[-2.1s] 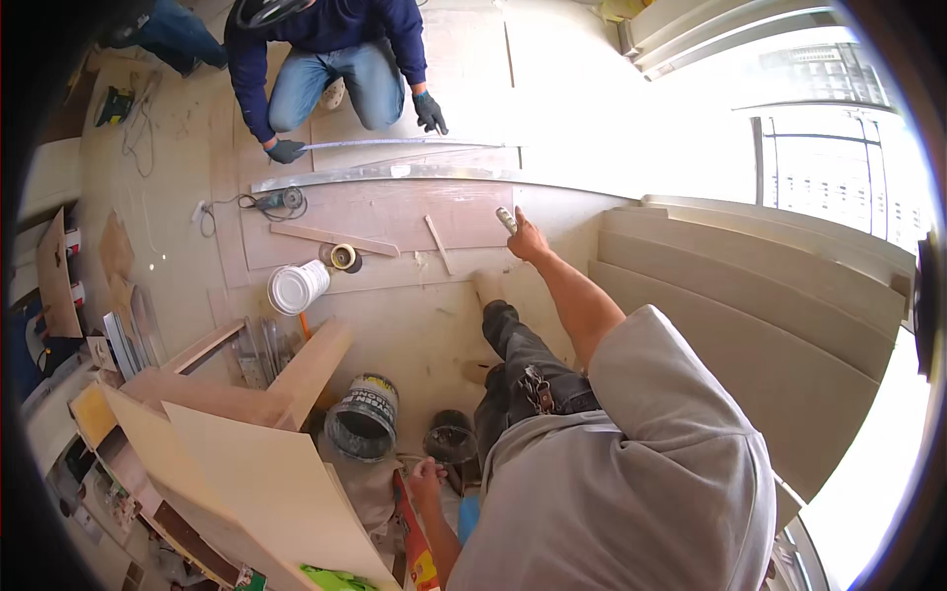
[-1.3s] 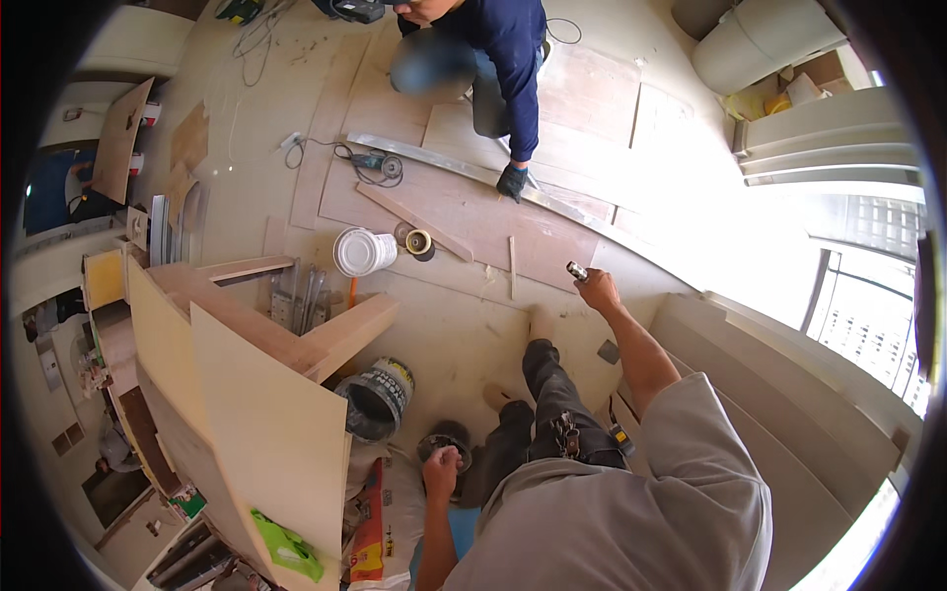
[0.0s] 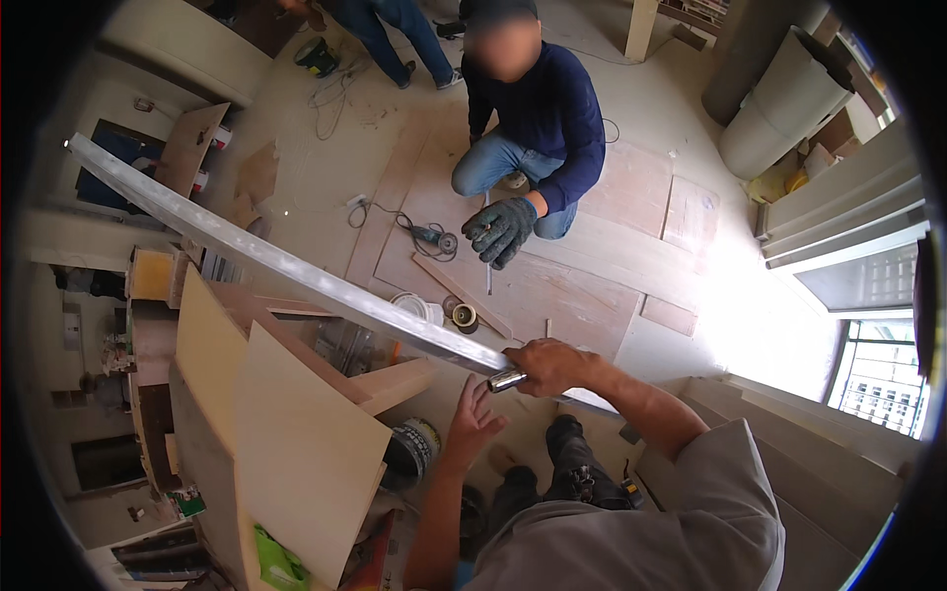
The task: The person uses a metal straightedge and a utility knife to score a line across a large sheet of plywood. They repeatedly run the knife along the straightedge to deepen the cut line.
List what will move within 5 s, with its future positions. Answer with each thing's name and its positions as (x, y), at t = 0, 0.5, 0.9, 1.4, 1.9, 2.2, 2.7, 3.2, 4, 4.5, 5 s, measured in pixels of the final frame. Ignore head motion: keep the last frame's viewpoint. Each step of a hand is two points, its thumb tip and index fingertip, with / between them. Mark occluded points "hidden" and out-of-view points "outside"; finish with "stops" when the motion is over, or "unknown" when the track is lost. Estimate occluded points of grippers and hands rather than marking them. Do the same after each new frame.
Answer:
long aluminum straightedge: (400, 322) (375, 327) (295, 320) (261, 359) (264, 442) (267, 480) (274, 494) (281, 490) (274, 500) (272, 523) (271, 524)
metal-handled knife: (509, 380) (547, 441) (610, 469) (473, 471) outside outside outside outside outside outside outside
left hand: (499, 412)/(479, 382) (410, 379)/(393, 358) (275, 375)/(281, 356) (237, 390)/(241, 367) (216, 481)/(204, 448) (216, 524)/(206, 488) (211, 546)/(199, 508) (205, 545)/(194, 507) (213, 537)/(209, 520) (228, 582)/(214, 552) (230, 553)/(235, 539)
right hand: (522, 387)/(517, 366) (538, 459)/(543, 410) (606, 489)/(615, 456) (474, 507)/(479, 467) outside outside outside outside outside outside outside

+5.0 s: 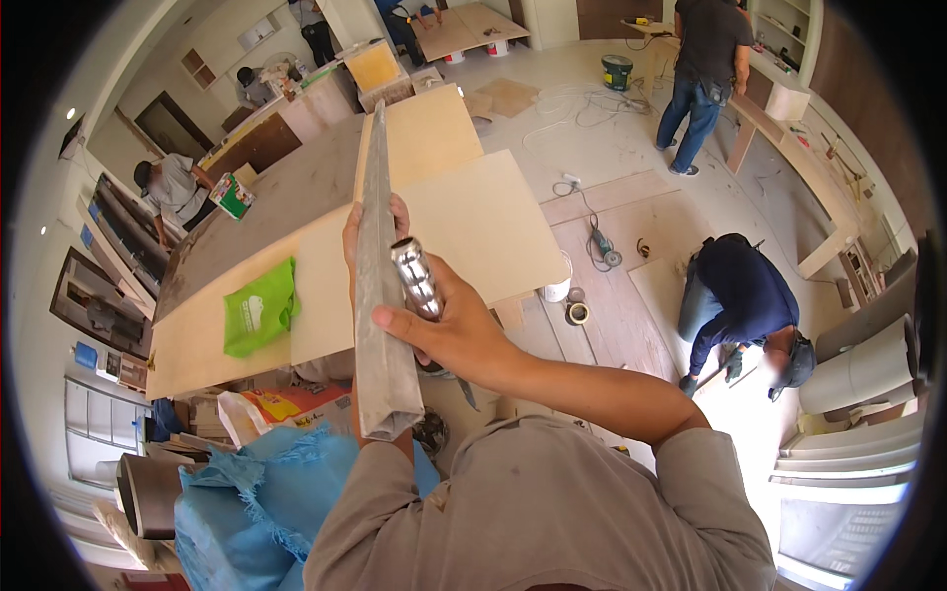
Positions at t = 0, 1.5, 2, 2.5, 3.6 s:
long aluminum straightedge: (377, 244) (460, 247) (452, 239) (447, 238) (445, 249)
metal-handled knife: (422, 288) (541, 360) (564, 363) (557, 361) (528, 391)
left hand: (353, 200)/(381, 197) (458, 267)/(480, 265) (473, 259)/(495, 245) (445, 263)/(474, 250) (474, 276)/(456, 282)
right hand: (377, 314)/(399, 263) (526, 386)/(530, 343) (538, 383)/(540, 369) (531, 378)/(536, 367) (511, 402)/(518, 378)

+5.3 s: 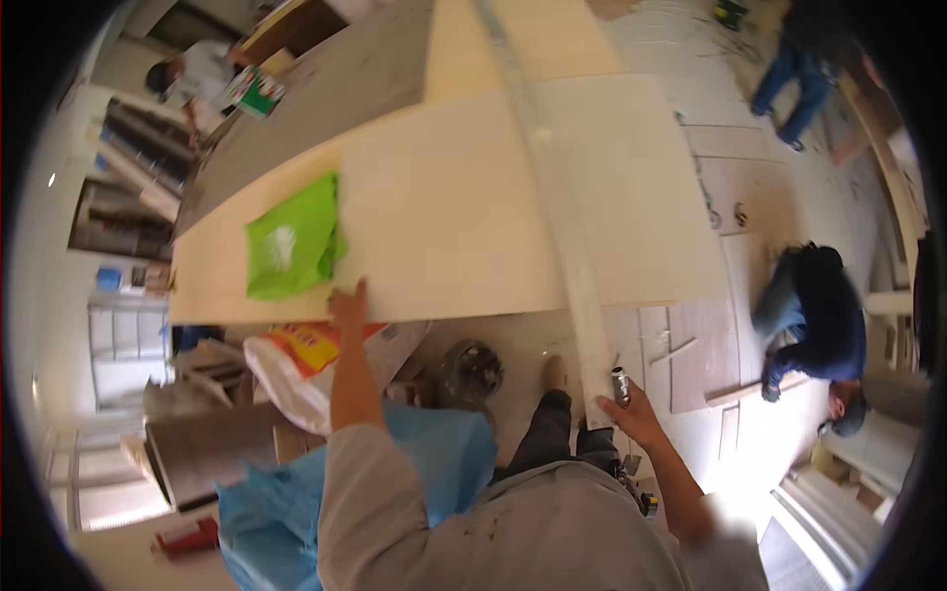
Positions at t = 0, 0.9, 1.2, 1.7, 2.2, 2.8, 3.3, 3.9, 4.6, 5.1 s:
metal-handled knife: (621, 390) (629, 385) (625, 387) (633, 400) stops
large cream plywood sheet: (511, 207) (557, 193) stops
left hand: (378, 272)/(349, 284) (494, 227)/(470, 199) (565, 147)/(527, 113) (561, 140)/(528, 108) (559, 140)/(525, 108) unknown
right hand: (602, 403)/(611, 391) (610, 394)/(622, 367) (609, 393)/(621, 358) (615, 407)/(624, 372) stops

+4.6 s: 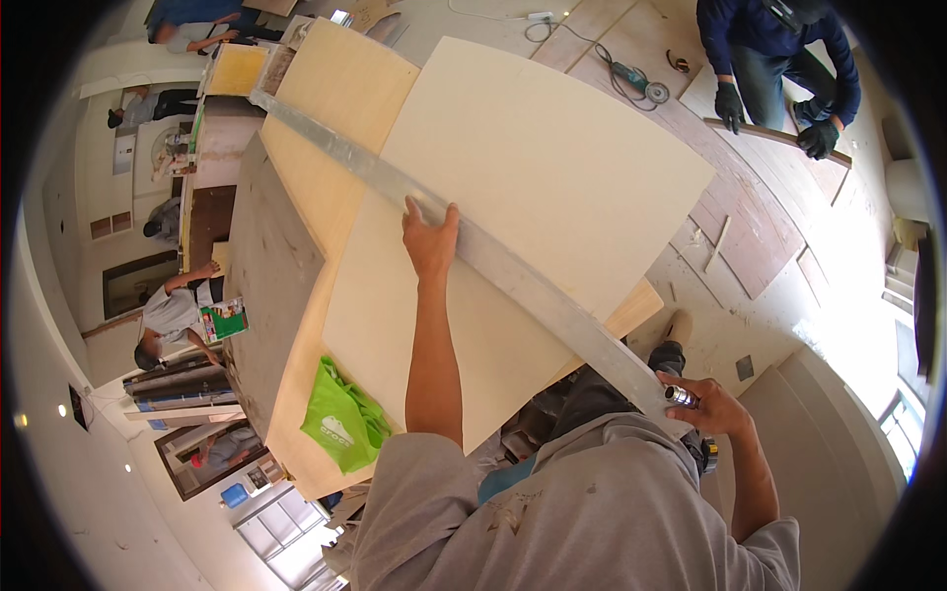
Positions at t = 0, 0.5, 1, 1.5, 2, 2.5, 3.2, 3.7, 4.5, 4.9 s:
metal-handled knife: (684, 397) (685, 396) (685, 397) (690, 385) (655, 299) (616, 292) (610, 403) (569, 404) (482, 425) (501, 412)
left hand: (454, 206)/(406, 198) (455, 207)/(408, 199) (464, 226)/(404, 198) (463, 231)/(406, 193) (462, 230)/(406, 195) (468, 234)/(410, 194) (462, 238)/(404, 201) unknown
right hand: (669, 417)/(663, 375) (669, 418)/(664, 372) (670, 416)/(664, 372) (677, 401)/(680, 372) (659, 333)/(652, 302) (632, 324)/(637, 293) (616, 374)/(631, 369) (605, 385)/(616, 382) (505, 411)/(502, 401) (513, 401)/(510, 396)

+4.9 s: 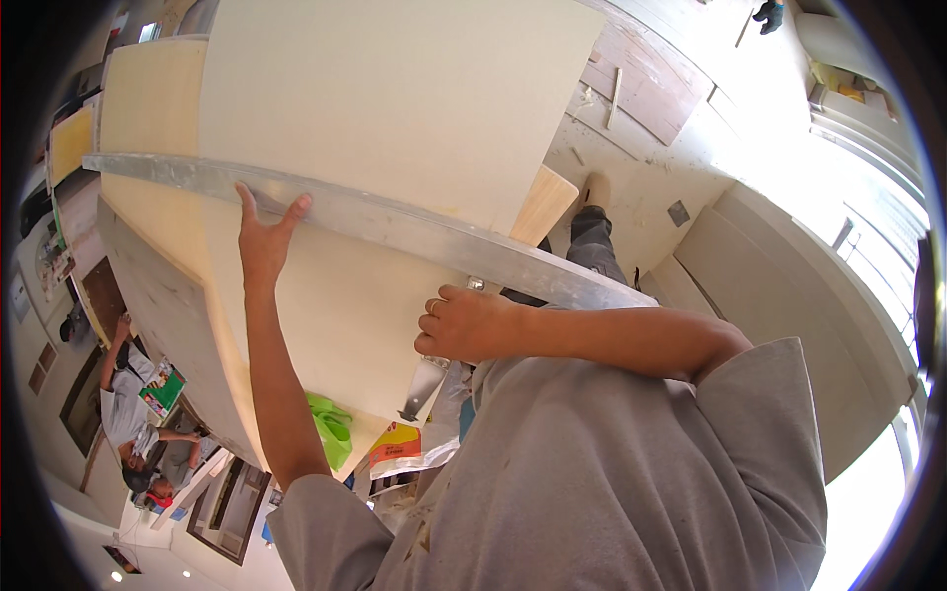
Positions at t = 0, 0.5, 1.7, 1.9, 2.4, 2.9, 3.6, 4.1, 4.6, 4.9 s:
long aluminum straightedge: (329, 208) (328, 209) (286, 172) (278, 183) (322, 213) (318, 226) (261, 187) (267, 186) (322, 213) (321, 214)
metal-handled knife: (435, 365) (441, 373) (184, 288) (192, 265) (189, 362) (176, 285) (197, 263) (199, 250) (177, 325) (185, 325)
left hand: (310, 197)/(238, 188) (310, 198)/(238, 188) (334, 191)/(255, 181) (339, 195)/(259, 183) (317, 201)/(245, 188) (318, 214)/(249, 197) (340, 211)/(253, 192) (339, 216)/(254, 191) (313, 202)/(240, 189) (311, 202)/(241, 189)
right hand: (443, 348)/(437, 344) (454, 347)/(450, 344) (207, 325)/(192, 328) (209, 305)/(198, 309) (190, 394)/(184, 387) (188, 298)/(171, 297) (208, 276)/(196, 282) (205, 266)/(191, 269) (178, 380)/(166, 376) (168, 384)/(156, 371)

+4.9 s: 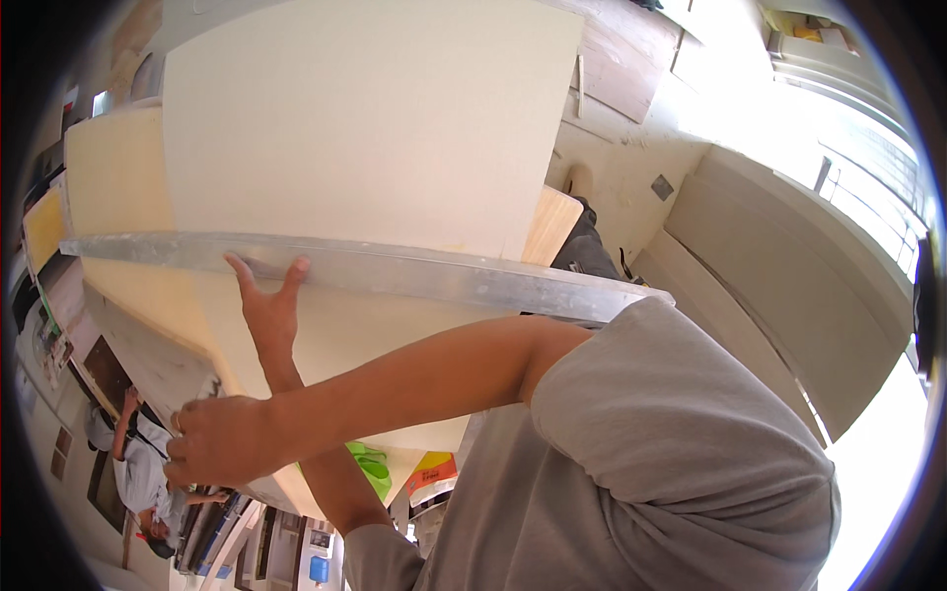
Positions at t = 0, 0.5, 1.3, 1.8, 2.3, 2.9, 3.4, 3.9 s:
long aluminum straightedge: (318, 264) (289, 237) (281, 235) (304, 225) (314, 266) (255, 236) (266, 236) (274, 239)
metal-handled knife: (207, 406) (234, 188) (212, 211) (224, 183) (204, 338) (213, 317) (205, 341) (220, 145)
left hand: (306, 256)/(230, 252) (332, 237)/(250, 233) (334, 237)/(250, 223) (334, 228)/(249, 223) (310, 244)/(237, 238) (334, 244)/(244, 238) (333, 246)/(240, 235) (328, 239)/(244, 241)
right hand: (204, 468)/(189, 457) (253, 206)/(231, 165) (245, 220)/(203, 202) (237, 193)/(219, 161) (212, 353)/(202, 345) (229, 332)/(224, 329) (221, 351)/(215, 351) (208, 147)/(211, 144)

